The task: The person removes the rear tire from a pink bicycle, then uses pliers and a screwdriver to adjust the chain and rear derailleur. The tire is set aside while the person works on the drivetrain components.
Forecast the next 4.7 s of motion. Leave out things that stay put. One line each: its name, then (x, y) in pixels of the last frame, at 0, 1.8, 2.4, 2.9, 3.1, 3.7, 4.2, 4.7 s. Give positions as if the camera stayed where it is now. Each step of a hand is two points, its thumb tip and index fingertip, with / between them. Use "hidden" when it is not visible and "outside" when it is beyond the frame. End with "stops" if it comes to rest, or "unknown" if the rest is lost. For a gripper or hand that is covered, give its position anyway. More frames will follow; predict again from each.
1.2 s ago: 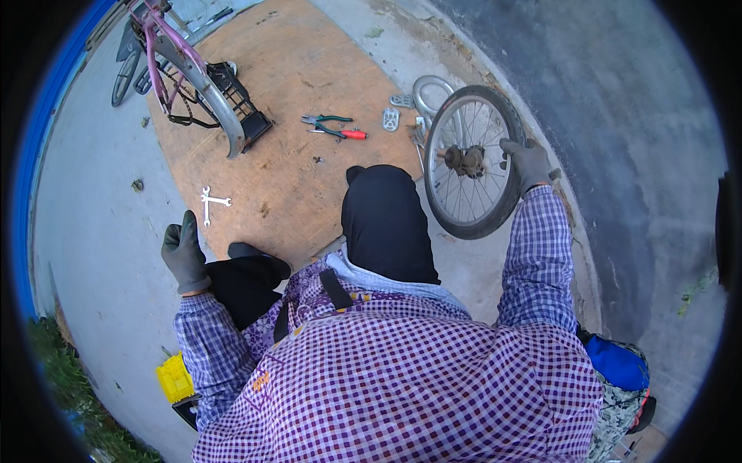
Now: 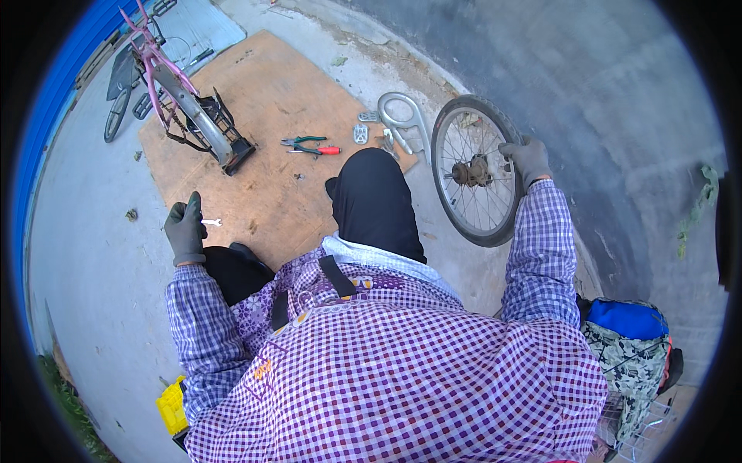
bicycle wheel with black tire: (478, 171) (473, 14) (473, 15) (476, 14) (480, 17) (482, 13) (459, 55) (459, 55)
left hand: (192, 193)/(191, 216) (354, 86)/(344, 92) (361, 76)/(354, 82) (359, 78)/(352, 84) (358, 77)/(349, 84) (353, 83)/(346, 89) (364, 89)/(357, 97) (202, 207)/(200, 226)
right hand: (502, 146)/(513, 142) (489, 8)/(495, 6) (498, 9)/(500, 7) (501, 9)/(501, 4) (505, 13)/(507, 9) (506, 9)/(510, 6) (472, 38)/(473, 40) (369, 106)/(380, 116)

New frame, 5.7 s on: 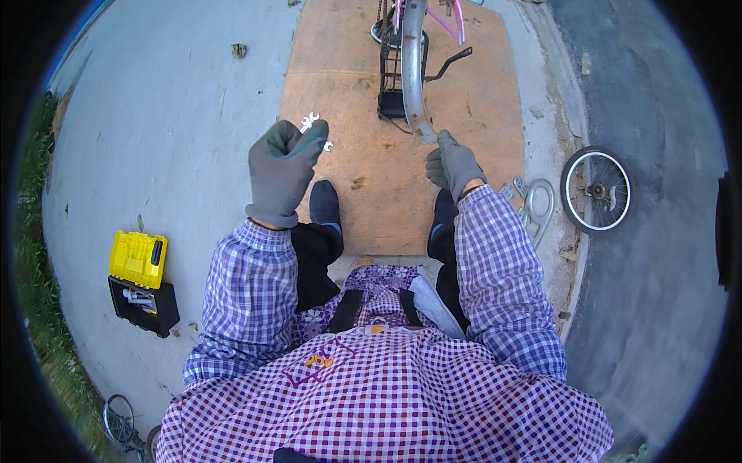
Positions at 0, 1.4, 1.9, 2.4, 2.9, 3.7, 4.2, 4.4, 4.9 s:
green-handled pliers: (417, 152) (417, 152) (417, 152) (511, 122) (506, 134) (399, 170) (374, 176) (378, 181) (395, 145)
left hand: (329, 125)/(304, 156) (302, 194)/(304, 181) (332, 166)/(331, 156) (346, 164)/(343, 157) (357, 169)/(356, 155) (392, 154)/(392, 161) (364, 168)/(369, 178) (369, 167)/(374, 180) (386, 128)/(389, 142)
right hand: (439, 135)/(429, 159) (509, 165)/(518, 155) (508, 154)/(516, 146) (510, 152)/(516, 148) (500, 151)/(509, 161) (404, 193)/(396, 195) (377, 204)/(378, 209) (373, 212)/(364, 219) (386, 176)/(380, 185)

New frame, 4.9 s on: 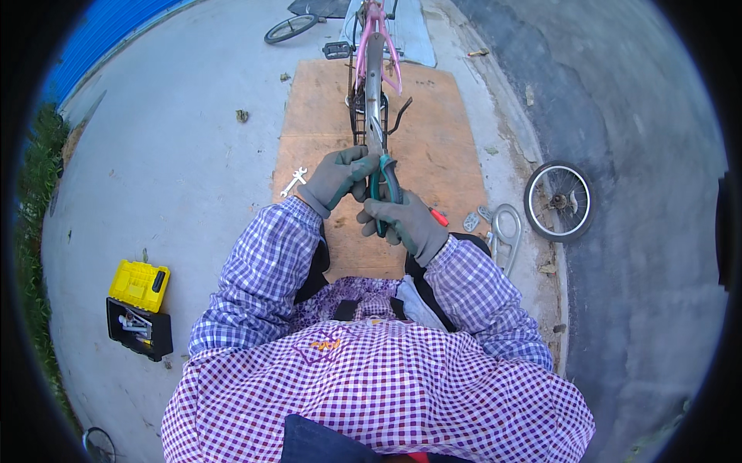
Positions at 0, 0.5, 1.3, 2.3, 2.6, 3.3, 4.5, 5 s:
green-handled pliers: (384, 171) (404, 106) (391, 96) (391, 93) (390, 91) (392, 93) (393, 88) (396, 93)
left hand: (377, 155)/(380, 166) (379, 148)/(381, 149) (364, 131)/(362, 137) (368, 125)/(364, 126) (389, 139)/(387, 147) (393, 131)/(397, 143) (394, 127)/(396, 142) (390, 138)/(396, 150)
right hand: (370, 203)/(366, 206) (392, 123)/(390, 126) (384, 109)/(381, 114) (389, 104)/(384, 110) (389, 102)/(385, 107) (396, 98)/(388, 104) (403, 92)/(393, 96) (386, 110)/(404, 116)

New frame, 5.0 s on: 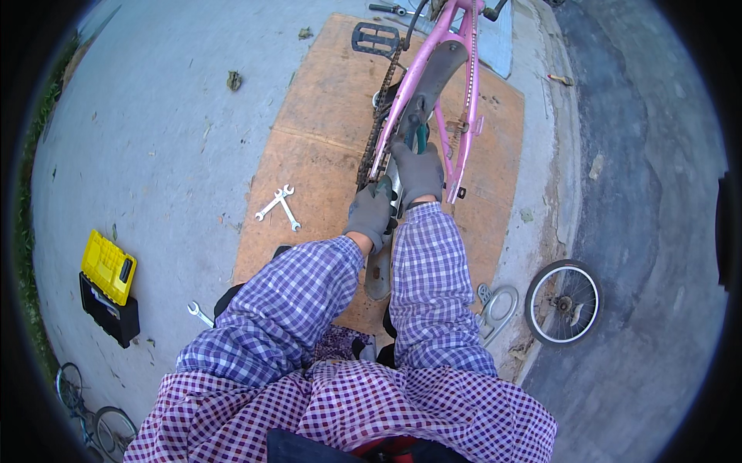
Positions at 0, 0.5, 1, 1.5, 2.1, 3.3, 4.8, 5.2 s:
green-handled pliers: (416, 130) (417, 127) (425, 134) (481, 229) (483, 207) (481, 216) (518, 224) (519, 227)
left hand: (385, 183)/(389, 196) (399, 157)/(388, 154) (391, 169)/(389, 155) (419, 267)/(424, 241) (426, 266)/(432, 245) (454, 283)/(433, 275) (465, 320)/(484, 295) (484, 312)/(496, 294)
right hand: (393, 143)/(417, 149) (387, 146)/(427, 144) (418, 150)/(424, 147) (492, 268)/(478, 231) (498, 248)/(440, 205) (480, 244)/(442, 231) (498, 252)/(482, 231) (500, 250)/(483, 228)

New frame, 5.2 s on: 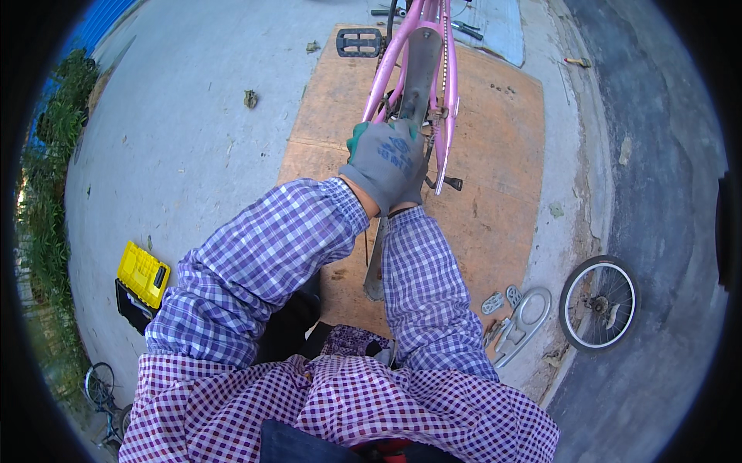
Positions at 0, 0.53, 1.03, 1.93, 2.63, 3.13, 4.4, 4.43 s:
green-handled pliers: (408, 120) (410, 121) (412, 121) hidden (436, 130) (429, 126) (372, 161) (370, 163)
left hand: (403, 156)/(401, 141) (408, 167)/(412, 141) (406, 166)/(406, 151) (421, 160)/(426, 153) (430, 170)/(431, 148) (423, 164)/(415, 144) (366, 172)/(352, 179) (366, 172)/(354, 178)
right hand: (405, 139)/(389, 133) (409, 137)/(392, 131) (407, 141)/(390, 135) (442, 148)/(425, 138) (442, 152)/(426, 141) (442, 146)/(425, 135) (382, 162)/(371, 162) (382, 164)/(372, 164)

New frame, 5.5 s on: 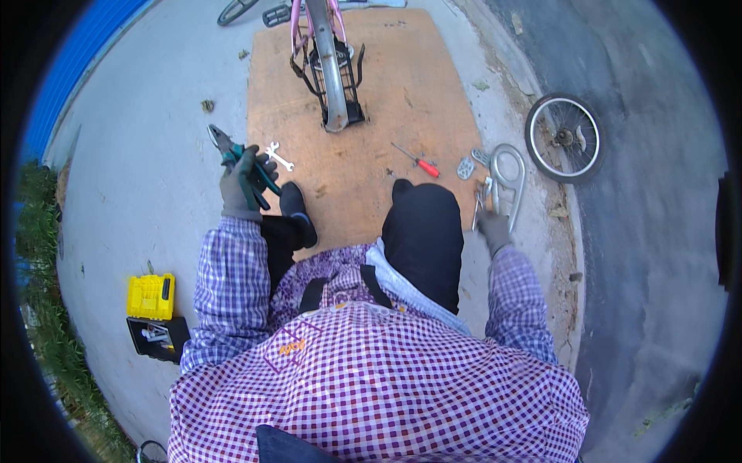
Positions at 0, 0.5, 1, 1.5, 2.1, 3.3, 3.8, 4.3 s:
green-handled pliers: (238, 160) (125, 39) hidden hidden hidden (138, 319) (116, 189) hidden
wooden folding stool: hidden hidden (344, 240) (414, 268) (591, 192) (622, 177) (557, 287) hidden
pink bicycle frame: (318, 14) (318, 14) (318, 14) (318, 14) (318, 14) (318, 14) (318, 14) (561, 5)
left hand: (248, 152)/(254, 148) (136, 23)/(148, 13) unknown
right hand: (471, 218)/(477, 222) (425, 258)/(428, 261) (407, 281)/(409, 284) (409, 307)/(411, 308) (603, 231)/(605, 229) (623, 134)/(628, 146) (588, 86)/(571, 83) unknown

